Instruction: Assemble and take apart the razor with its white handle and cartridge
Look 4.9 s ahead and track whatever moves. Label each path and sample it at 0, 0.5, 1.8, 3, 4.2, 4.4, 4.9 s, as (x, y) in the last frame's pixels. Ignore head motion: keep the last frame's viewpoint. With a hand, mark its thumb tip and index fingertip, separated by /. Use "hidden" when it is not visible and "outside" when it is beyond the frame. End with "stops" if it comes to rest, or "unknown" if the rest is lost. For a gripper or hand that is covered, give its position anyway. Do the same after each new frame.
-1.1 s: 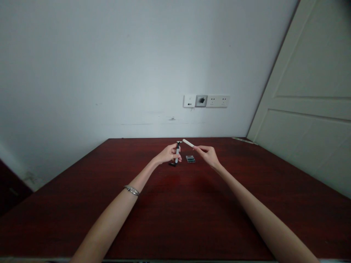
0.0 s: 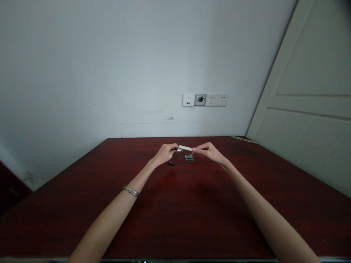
white toothbrush with dark bristles: (191, 150) (193, 146) (190, 145) (187, 146) (184, 149) stops
right hand: (194, 150)/(193, 156) (196, 146)/(194, 153) (191, 146)/(187, 142) (190, 147)/(186, 142) (183, 150)/(182, 149) stops

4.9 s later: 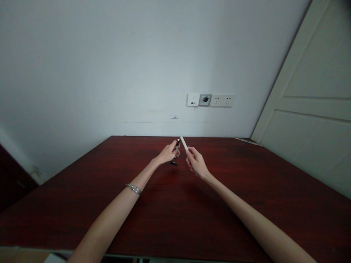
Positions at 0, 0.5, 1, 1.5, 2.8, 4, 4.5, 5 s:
white and black razor handle: (177, 148) (175, 147) (178, 149) (176, 146) (179, 152) (179, 159) (177, 155) (175, 152)
white toothbrush with dark bristles: (188, 150) (189, 150) (187, 150) (191, 149) (188, 157) (194, 150) (201, 147) (198, 148)
left hand: (179, 151)/(181, 148) (178, 150)/(178, 147) (180, 153)/(182, 149) (178, 149)/(178, 147) (174, 152)/(181, 153) (184, 164)/(181, 158) (180, 160)/(178, 155) (178, 158)/(176, 152)
right hand: (187, 151)/(184, 151) (188, 150)/(187, 154) (186, 151)/(186, 156) (190, 149)/(188, 154) (190, 157)/(194, 164) (195, 149)/(196, 155) (201, 146)/(199, 152) (198, 147)/(196, 148)

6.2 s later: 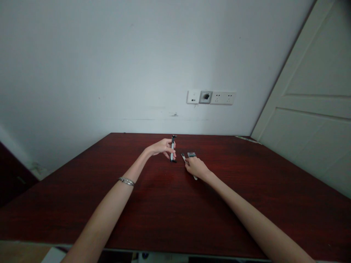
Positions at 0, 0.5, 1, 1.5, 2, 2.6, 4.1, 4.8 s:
dark razor cartridge: hidden hidden hidden hidden hidden (189, 154) (182, 149) (181, 148)
right hand: (187, 163)/(187, 165) (187, 164)/(188, 165) (186, 159)/(187, 161) (196, 150)/(194, 150) (192, 154)/(191, 155) (192, 154)/(191, 156) (183, 148)/(181, 150) (184, 149)/(181, 147)

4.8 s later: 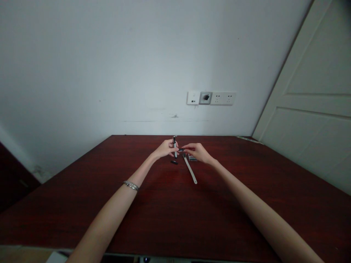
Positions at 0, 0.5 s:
dark razor cartridge: (182, 150) (186, 141)
right hand: (185, 151)/(181, 149) (189, 143)/(187, 141)

